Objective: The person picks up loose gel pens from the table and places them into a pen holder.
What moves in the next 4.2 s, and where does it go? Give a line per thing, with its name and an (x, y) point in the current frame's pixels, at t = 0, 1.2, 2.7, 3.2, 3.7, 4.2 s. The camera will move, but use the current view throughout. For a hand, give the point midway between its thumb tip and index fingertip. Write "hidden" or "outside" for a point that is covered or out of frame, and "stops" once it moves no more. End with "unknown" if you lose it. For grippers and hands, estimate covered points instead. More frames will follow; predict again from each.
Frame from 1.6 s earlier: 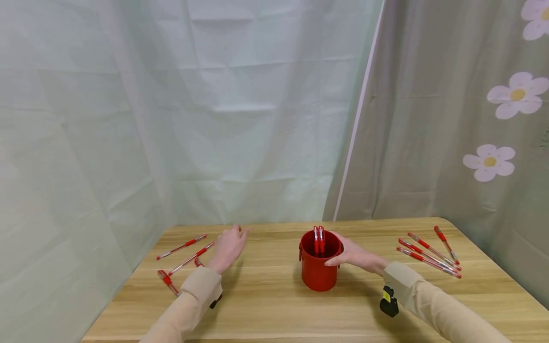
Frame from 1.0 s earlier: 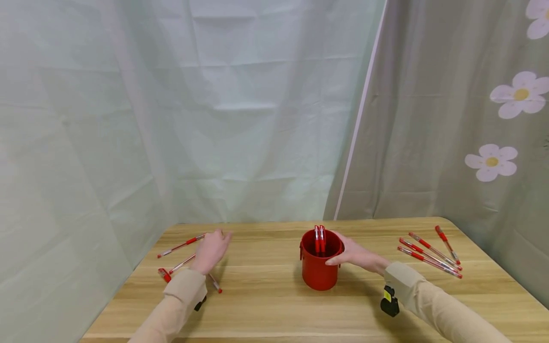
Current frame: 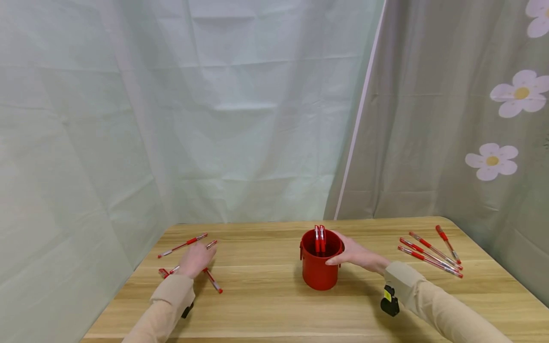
red gel pen: (210, 276) (210, 276) (204, 287) (208, 281) (212, 274) (217, 264)
left hand: (201, 254) (193, 259) (193, 262) (197, 258) (203, 248) (206, 238)

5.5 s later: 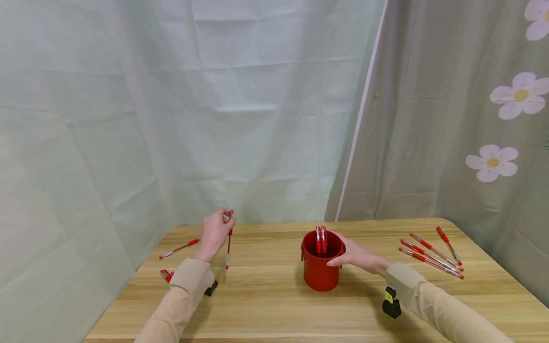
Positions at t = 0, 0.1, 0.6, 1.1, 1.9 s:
red gel pen: (229, 242) (231, 240) (238, 234) (245, 229) (256, 222)
left hand: (223, 218) (225, 217) (235, 213) (242, 208) (253, 201)

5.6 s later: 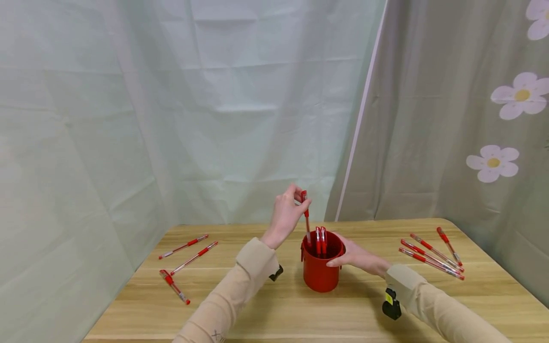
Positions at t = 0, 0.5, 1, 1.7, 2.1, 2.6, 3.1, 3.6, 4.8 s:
red gel pen: (307, 219) (310, 224) (313, 230) (313, 236) (314, 240) stops
left hand: (299, 200) (303, 205) (305, 211) (305, 221) (305, 226) (305, 230) (306, 231) (306, 231) (292, 219)

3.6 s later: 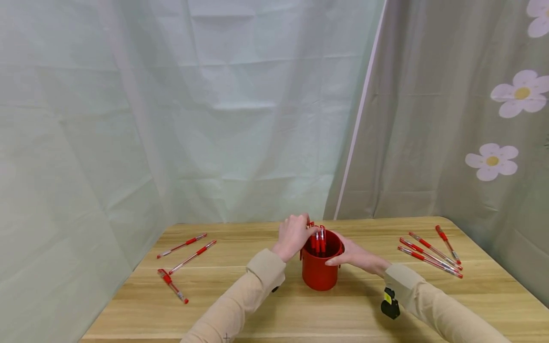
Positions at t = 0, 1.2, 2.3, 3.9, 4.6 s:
left hand: (305, 230) (291, 218) (253, 222) (206, 241) (204, 244)

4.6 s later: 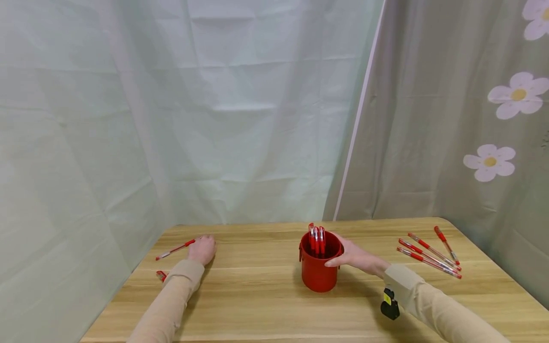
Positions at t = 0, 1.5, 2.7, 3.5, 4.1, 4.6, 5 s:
red gel pen: hidden (173, 268) (199, 247) (240, 226) (248, 222) (256, 217) (272, 217)
left hand: (203, 246) (208, 247) (219, 234) (225, 231) (230, 229) (241, 224) (255, 221)

